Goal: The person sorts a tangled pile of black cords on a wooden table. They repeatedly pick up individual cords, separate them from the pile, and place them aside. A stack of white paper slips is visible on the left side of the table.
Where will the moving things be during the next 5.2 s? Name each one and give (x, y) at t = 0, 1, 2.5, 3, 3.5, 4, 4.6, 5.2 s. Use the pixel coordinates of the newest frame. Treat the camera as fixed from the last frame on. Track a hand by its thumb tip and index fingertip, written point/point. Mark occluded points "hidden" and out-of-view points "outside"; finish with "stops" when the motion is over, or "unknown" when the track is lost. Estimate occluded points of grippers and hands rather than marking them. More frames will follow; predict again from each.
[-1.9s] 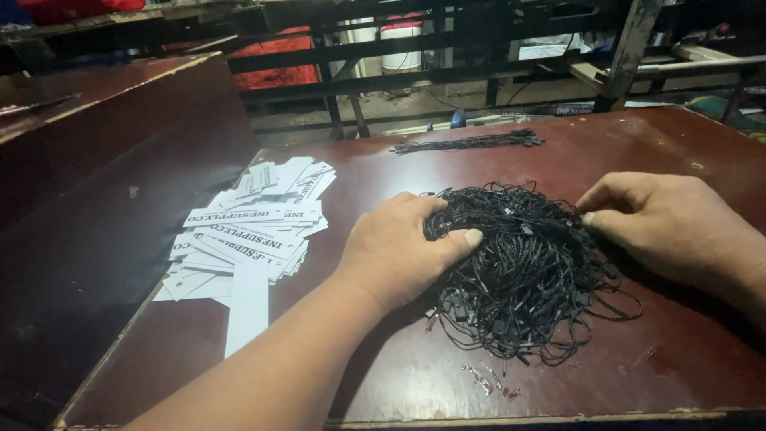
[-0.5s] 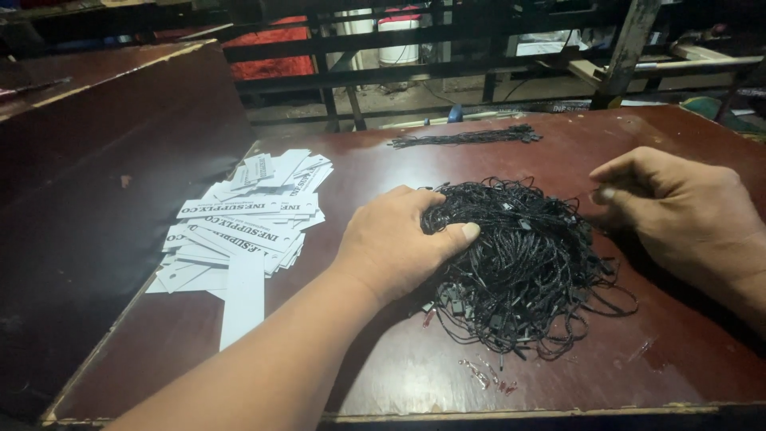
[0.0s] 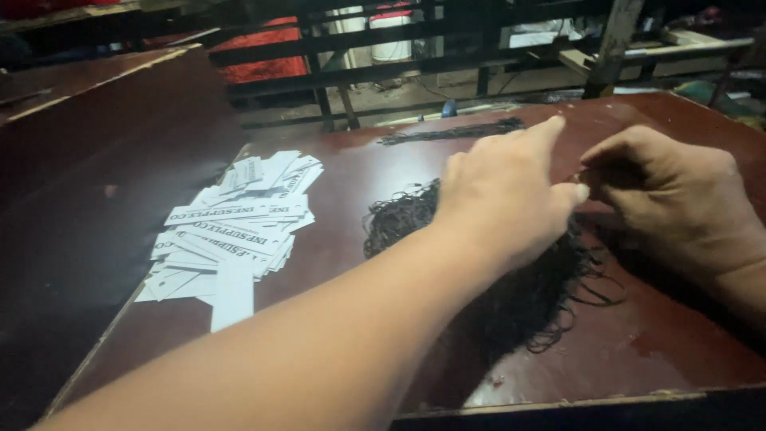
black tag cord: (565, 182) (535, 181) (516, 180) (511, 173) (517, 175) (513, 172) (518, 177) (518, 163)
left hand: (580, 186)/(553, 125) (492, 186)/(479, 193) (454, 184)/(450, 196) (444, 149)/(426, 181) (455, 165)/(444, 189) (445, 162)/(440, 185) (453, 181)/(451, 187) (434, 153)/(431, 173)
right hand: (596, 185)/(587, 163) (581, 185)/(571, 177) (582, 188)/(570, 184) (583, 183)/(581, 187) (585, 178)/(583, 183) (583, 178)/(582, 186) (586, 174)/(584, 182) (610, 157)/(604, 165)

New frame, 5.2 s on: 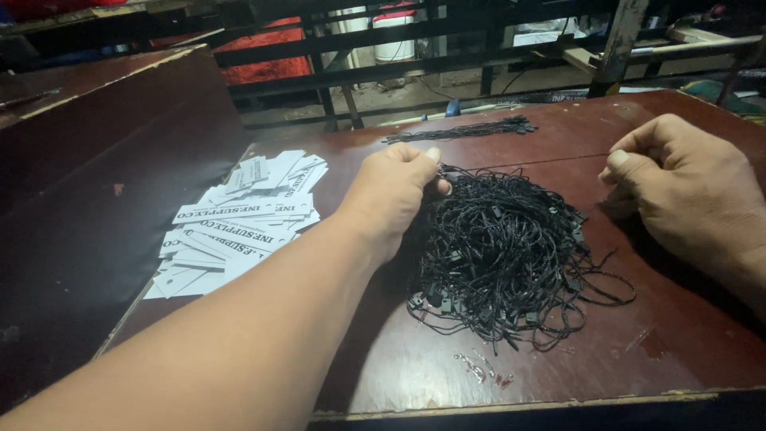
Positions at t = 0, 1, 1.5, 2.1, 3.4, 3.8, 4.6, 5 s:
black tag cord: (524, 162) (542, 172) (571, 177) (554, 163) (580, 164) (524, 165) (506, 164) (509, 177)
left hand: (440, 152)/(437, 172) (475, 185)/(475, 186) (556, 195)/(545, 204) (527, 171)/(525, 181) (579, 205)/(570, 187) (459, 172)/(464, 181) (430, 167)/(431, 186) (442, 177)/(440, 191)
right hand: (616, 156)/(611, 164) (618, 151)/(613, 161) (597, 156)/(602, 154) (590, 158)/(590, 160) (596, 155)/(594, 156) (588, 166)/(586, 173) stops

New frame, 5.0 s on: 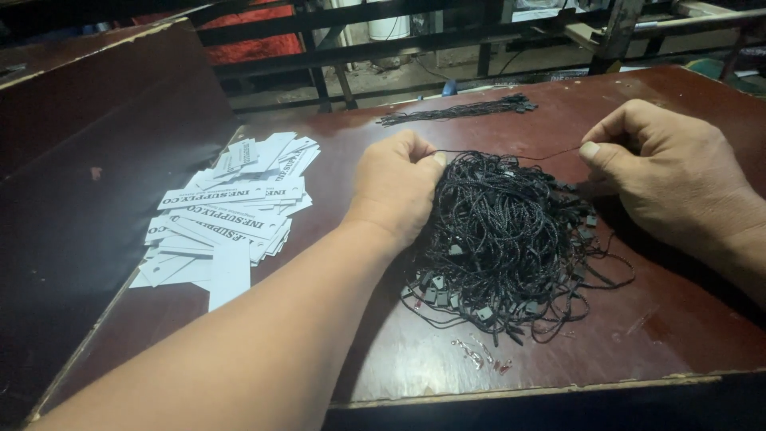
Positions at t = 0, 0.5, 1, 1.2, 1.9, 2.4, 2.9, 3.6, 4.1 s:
black tag cord: (509, 156) (502, 151) (496, 144) (499, 150) (499, 147) (494, 139) (499, 145) (493, 142) (495, 149)
left hand: (439, 157)/(437, 172) (429, 152)/(428, 166) (415, 147)/(415, 165) (421, 149)/(417, 167) (418, 149)/(416, 164) (411, 144)/(414, 162) (415, 153)/(416, 161) (395, 132)/(401, 148) (406, 132)/(408, 148)

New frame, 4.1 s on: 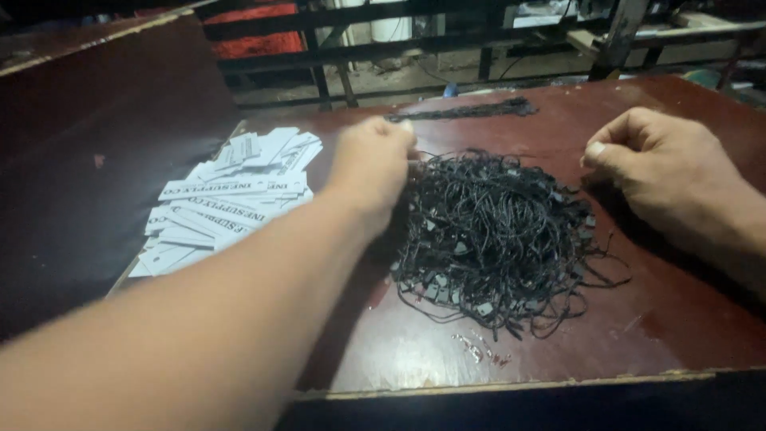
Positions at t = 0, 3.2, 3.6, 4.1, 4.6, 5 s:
left hand: (410, 131)/(412, 147) (420, 123)/(392, 125) (419, 117)/(392, 129) (424, 145)/(404, 192) (419, 116)/(408, 164) (541, 183)/(541, 150)
right hand: (590, 154)/(587, 162) (534, 138)/(562, 160) (539, 123)/(553, 139) (552, 174)/(543, 180) (558, 159)/(559, 159) (551, 149)/(558, 148)

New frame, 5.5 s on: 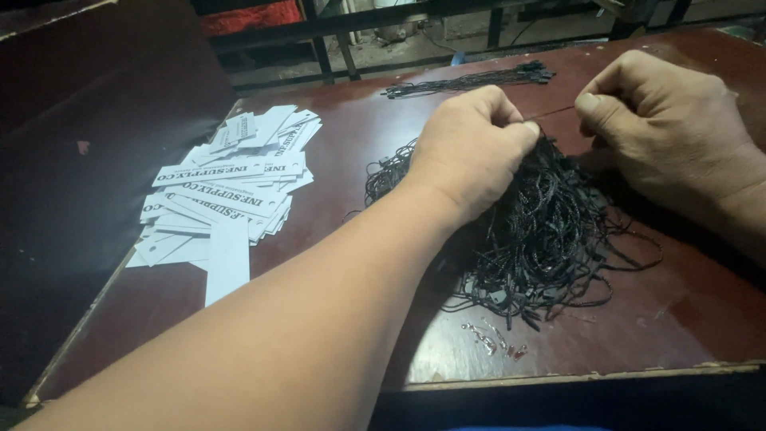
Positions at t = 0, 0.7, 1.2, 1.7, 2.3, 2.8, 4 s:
black tag cord: (548, 114) (542, 103) (550, 107) (543, 90) (557, 110) (552, 107) (527, 97)
tangled pile of black cords: (503, 225) (505, 213) (503, 218) (497, 205) (501, 214) (495, 204) (498, 215)
left hand: (531, 130)/(519, 142) (501, 111)/(494, 128) (507, 121)/(502, 131) (492, 100)/(486, 109) (498, 109)/(494, 118) (475, 96)/(470, 104) (453, 111)/(451, 133)
right hand: (583, 97)/(586, 112) (590, 95)/(590, 110) (608, 79)/(604, 98) (608, 85)/(602, 100) (613, 85)/(602, 101) (612, 80)/(605, 94) (613, 81)/(608, 91)

